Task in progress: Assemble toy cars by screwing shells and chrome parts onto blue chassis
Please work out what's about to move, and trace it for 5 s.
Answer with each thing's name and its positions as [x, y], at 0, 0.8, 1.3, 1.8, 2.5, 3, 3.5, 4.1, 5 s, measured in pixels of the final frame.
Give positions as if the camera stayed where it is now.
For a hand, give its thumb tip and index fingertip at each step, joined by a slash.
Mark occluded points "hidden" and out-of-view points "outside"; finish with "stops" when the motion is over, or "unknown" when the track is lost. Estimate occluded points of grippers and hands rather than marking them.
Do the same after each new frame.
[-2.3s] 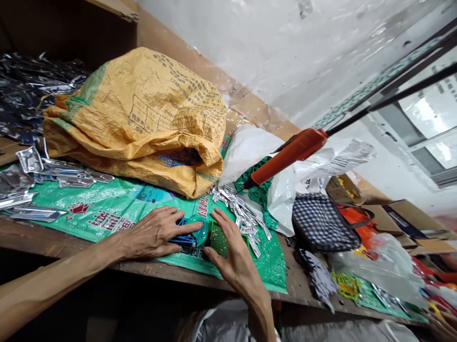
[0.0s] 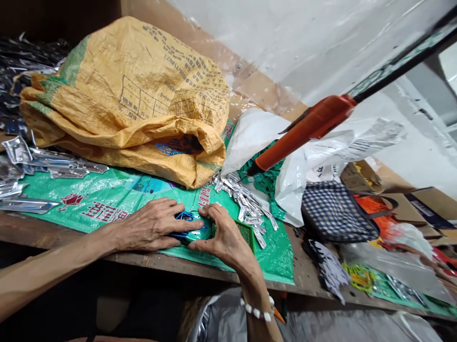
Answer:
blue and teal toy car: [190, 227] [190, 225] [174, 238] [170, 253] [180, 231] [186, 223] [186, 226] stops
orange electric screwdriver: [303, 133] [303, 133] [303, 133] [303, 133] [303, 133] [303, 133] [327, 154] [307, 173] [307, 181]
left hand: [180, 238]/[201, 225] [179, 234]/[200, 223] [155, 249]/[182, 236] [156, 252]/[180, 245] [174, 241]/[189, 212] [176, 229]/[199, 220] [175, 230]/[199, 222] [177, 233]/[200, 224] [177, 232]/[201, 225]
right hand: [186, 243]/[197, 215] [189, 249]/[197, 207] [190, 253]/[198, 213] [193, 241]/[201, 223] [218, 241]/[221, 217] [272, 167]/[297, 156] [292, 159]/[290, 161] [260, 174]/[270, 164] [265, 178]/[271, 174]

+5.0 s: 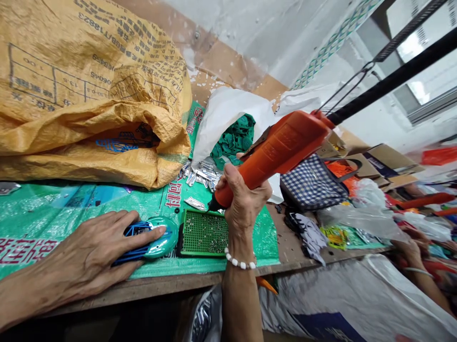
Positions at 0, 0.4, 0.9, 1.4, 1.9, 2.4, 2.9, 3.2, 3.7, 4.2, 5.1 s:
orange electric screwdriver: [273, 157] [269, 154] [286, 141] [253, 129] [250, 134] [270, 139] [297, 172] [295, 176] stops
right hand: [225, 162]/[236, 156] [224, 162]/[236, 157] [231, 153]/[242, 149] [193, 159]/[211, 139] [189, 166]/[207, 148] [191, 172]/[199, 180] [234, 177]/[239, 187] [237, 179]/[242, 191] [235, 180]/[243, 188] [233, 178]/[243, 188] [238, 179]/[246, 187]

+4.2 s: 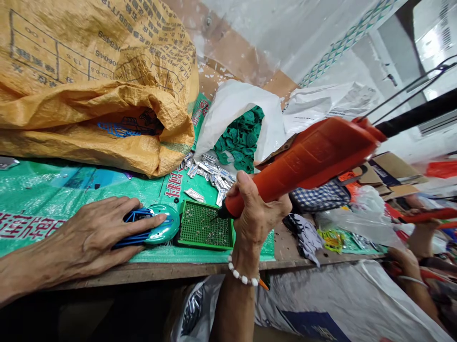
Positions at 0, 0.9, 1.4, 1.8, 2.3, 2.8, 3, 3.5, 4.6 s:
right hand: [238, 169]/[247, 180] [242, 170]/[250, 179] [241, 170]/[253, 173] [237, 171]/[247, 179] [236, 169]/[248, 176] [243, 174]/[251, 183] [240, 175]/[247, 184] [232, 177]/[240, 186] [231, 179]/[237, 188]

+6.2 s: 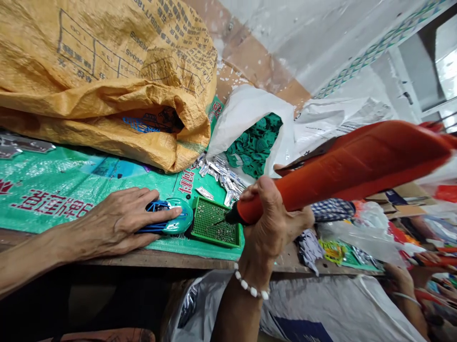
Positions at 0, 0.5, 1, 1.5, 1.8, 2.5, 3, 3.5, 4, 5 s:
blue and teal toy car: [168, 217] [167, 216] [168, 215] [168, 216] [168, 218] [168, 217] [142, 219] stops
orange electric screwdriver: [336, 171] [320, 130] [300, 111] [290, 114] [291, 109] [325, 118] hidden hidden hidden hidden
left hand: [156, 226]/[181, 212] [154, 227]/[180, 211] [156, 229]/[183, 212] [157, 228]/[183, 212] [156, 228]/[183, 212] [157, 230]/[182, 213] [180, 244]/[190, 232] [170, 246]/[164, 258] [171, 243]/[168, 252] [171, 238]/[175, 235]
right hand: [260, 174]/[271, 174] [256, 134]/[263, 130] [231, 124]/[232, 137] [215, 133]/[225, 134] [200, 136]/[212, 139] [242, 131]/[259, 121] unknown

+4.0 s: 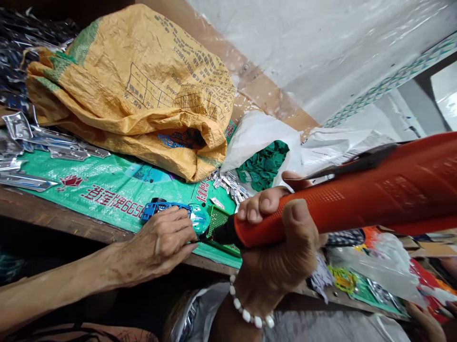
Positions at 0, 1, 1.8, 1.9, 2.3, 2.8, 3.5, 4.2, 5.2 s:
blue and teal toy car: [177, 218] [177, 218] [177, 218] [177, 218] [177, 218] [177, 218] [177, 218] [187, 218] [189, 217]
orange electric screwdriver: [353, 201] [336, 193] [331, 196] [330, 195] [325, 195] [326, 195] [328, 195] [308, 162] [296, 157]
left hand: [196, 239]/[194, 246] [196, 235]/[199, 233] [197, 231]/[193, 238] [197, 232]/[194, 239] [198, 232]/[195, 239] [199, 234]/[195, 241] [199, 235]/[196, 241] [187, 227]/[196, 220] [187, 229]/[195, 220]
right hand: [287, 199]/[294, 187] [284, 190]/[289, 185] [287, 189]/[291, 181] [283, 189]/[285, 192] [280, 192]/[283, 201] [279, 196]/[282, 203] [277, 194]/[283, 196] [256, 159]/[270, 151] [238, 161]/[254, 155]

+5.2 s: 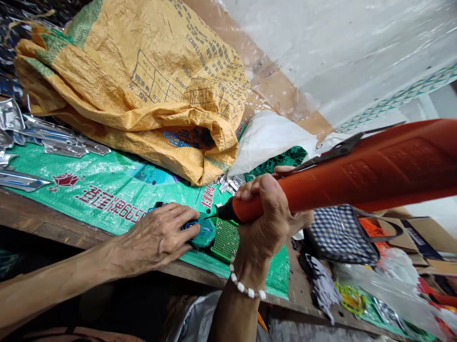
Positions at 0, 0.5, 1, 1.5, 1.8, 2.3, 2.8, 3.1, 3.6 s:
orange electric screwdriver: [344, 179] [369, 196] [408, 262] [375, 239] [382, 243] [390, 247] [382, 248] [380, 242] [369, 227]
right hand: [261, 174]/[280, 168] [284, 183]/[297, 166] [313, 233]/[314, 238] [296, 219]/[295, 226] [307, 220]/[308, 229] [313, 223]/[318, 231] [308, 226]/[310, 234] [308, 220]/[311, 227] [300, 209]/[302, 216]

